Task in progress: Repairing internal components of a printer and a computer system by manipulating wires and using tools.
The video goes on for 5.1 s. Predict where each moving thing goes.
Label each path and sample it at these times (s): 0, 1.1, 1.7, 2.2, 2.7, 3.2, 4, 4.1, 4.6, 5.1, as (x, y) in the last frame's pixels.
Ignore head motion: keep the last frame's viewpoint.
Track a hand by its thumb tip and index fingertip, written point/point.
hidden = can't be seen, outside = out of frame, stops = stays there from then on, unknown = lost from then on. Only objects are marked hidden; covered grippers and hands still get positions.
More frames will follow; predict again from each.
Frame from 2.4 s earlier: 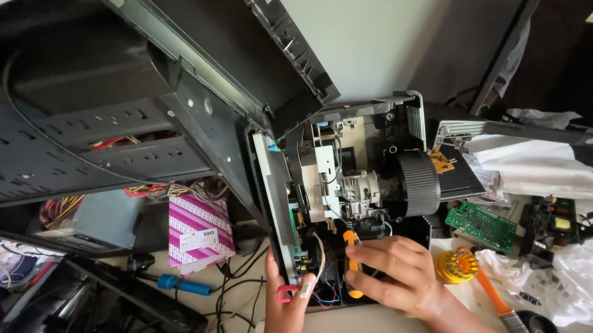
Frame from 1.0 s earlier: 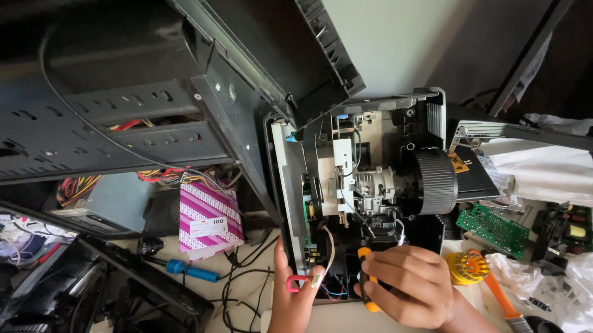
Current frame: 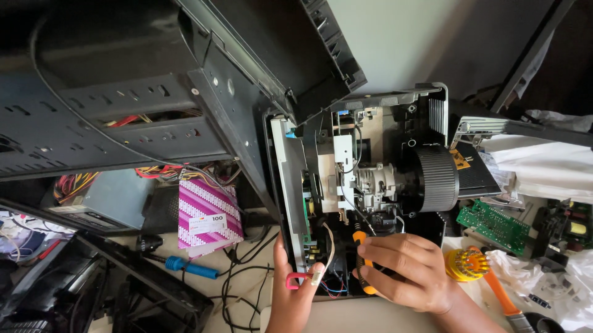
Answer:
orange and black screwdriver: (364, 262) (432, 293) (434, 332) (460, 322) outside (577, 326) (502, 319) outside (427, 330) (430, 331)
yellow round screwdriver bit holder: (467, 264) (467, 264) (467, 264) (467, 264) (467, 264) (467, 264) (468, 294) (432, 323) (403, 315) (404, 316)
red cable with white connector: (296, 277) (346, 294) stops
left hand: (320, 261)/(288, 225) outside/(301, 273) outside outside/(372, 327) outside/(366, 328) outside (372, 320)/(365, 322) (370, 318)/(365, 321) (376, 313)/(370, 311) (367, 308)/(369, 306)
right hand: (358, 272)/(362, 271) (439, 305)/(455, 286) outside/(445, 323) outside/(479, 315) (461, 318)/(450, 298) (591, 323)/outside (461, 314)/(495, 269) outside/(445, 293) outside/(421, 285) outside/(413, 286)

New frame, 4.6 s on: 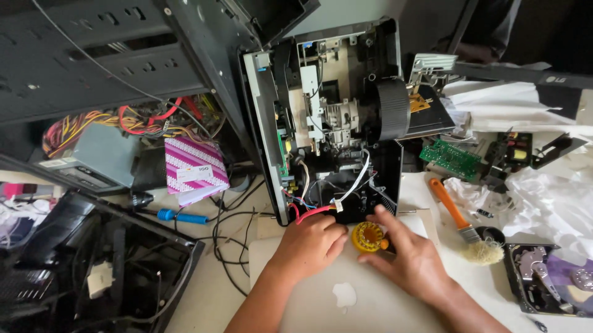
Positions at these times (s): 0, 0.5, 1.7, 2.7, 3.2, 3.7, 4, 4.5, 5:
left hand: (344, 235)/(340, 236) (337, 232)/(339, 233) (337, 244)/(344, 233) (339, 245)/(331, 247) (337, 239)/(332, 243) (341, 246)/(335, 246) (338, 245)/(333, 246) (327, 266)/(334, 266) (335, 250)/(329, 248)
right hand: (363, 260)/(381, 208) (364, 260)/(375, 210) (366, 261)/(371, 214) (368, 258)/(370, 213) (368, 257)/(370, 213) (367, 258)/(370, 213) (368, 257)/(369, 213) (372, 254)/(373, 213) (367, 257)/(366, 219)

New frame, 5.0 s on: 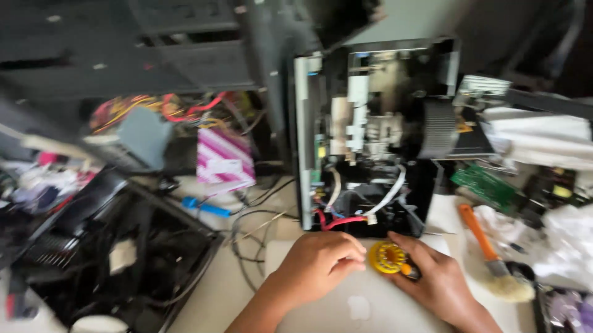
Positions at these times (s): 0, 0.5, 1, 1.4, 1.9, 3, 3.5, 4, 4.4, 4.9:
orange and black screwdriver: (410, 270) (409, 272) (406, 288) (405, 279) (399, 283) (400, 279) (403, 275) (406, 277) (405, 276) (413, 277)
yellow round screwdriver bit holder: (387, 257) (388, 259) (382, 268) (379, 263) (383, 262) (382, 262) (383, 258) (385, 260) (386, 259) (391, 268)
left hand: (362, 264)/(356, 261) (382, 254)/(381, 249) (371, 252)/(382, 252) (378, 262)/(373, 255) (389, 284)/(382, 278) (391, 278)/(379, 268) (391, 282)/(389, 268) (388, 287)/(386, 265) (391, 280)/(386, 236) (389, 274)/(388, 250)
right hand: (388, 275)/(393, 236) (384, 275)/(391, 236) (395, 292)/(386, 244) (387, 280)/(391, 253) (380, 280)/(386, 240) (381, 276)/(387, 242) (384, 273)/(389, 241) (386, 277)/(390, 240) (386, 276)/(391, 239) (394, 273)/(392, 248)

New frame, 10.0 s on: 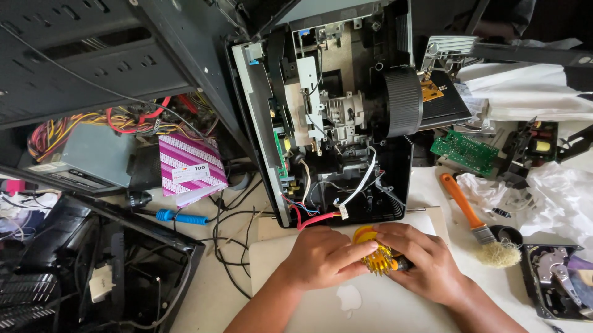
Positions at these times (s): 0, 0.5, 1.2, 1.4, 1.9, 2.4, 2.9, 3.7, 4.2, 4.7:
orange and black screwdriver: (399, 264) (400, 264) (401, 264) (401, 265) (400, 265) (396, 265) (426, 256) hidden hidden hidden
red cable with white connector: (318, 218) (318, 218) (318, 218) (318, 218) (318, 218) (318, 218) (342, 219) (291, 220) (297, 216) (301, 215)
left hand: (372, 263)/(372, 245) (374, 267)/(371, 241) (374, 266)/(369, 238) (374, 267)/(368, 243) (375, 272)/(369, 236) (376, 276)/(372, 236) (342, 237)/(333, 219) (286, 242)/(296, 236) (350, 248)/(348, 241) (347, 242)/(347, 240)
right hand: (379, 261)/(380, 237) (378, 264)/(380, 237) (379, 264)/(380, 237) (380, 265)/(380, 237) (375, 271)/(382, 236) (374, 271)/(381, 238) (416, 270)/(401, 228) (383, 241)/(383, 230) (382, 243)/(379, 235) (384, 243)/(375, 235)

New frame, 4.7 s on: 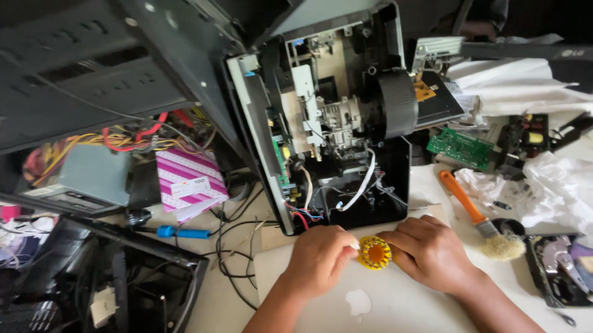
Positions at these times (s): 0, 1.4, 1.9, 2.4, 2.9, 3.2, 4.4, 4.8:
left hand: (352, 246)/(352, 244) (316, 243)/(320, 244) (323, 243)/(323, 239) (354, 291)/(347, 267) (367, 272)/(341, 269) (361, 272)/(354, 255) (370, 280)/(343, 277) (362, 268)/(371, 255)
right hand: (389, 244)/(379, 237) (385, 264)/(379, 231) (381, 264)/(376, 230) (380, 262)/(376, 229) (380, 260)/(376, 229) stops

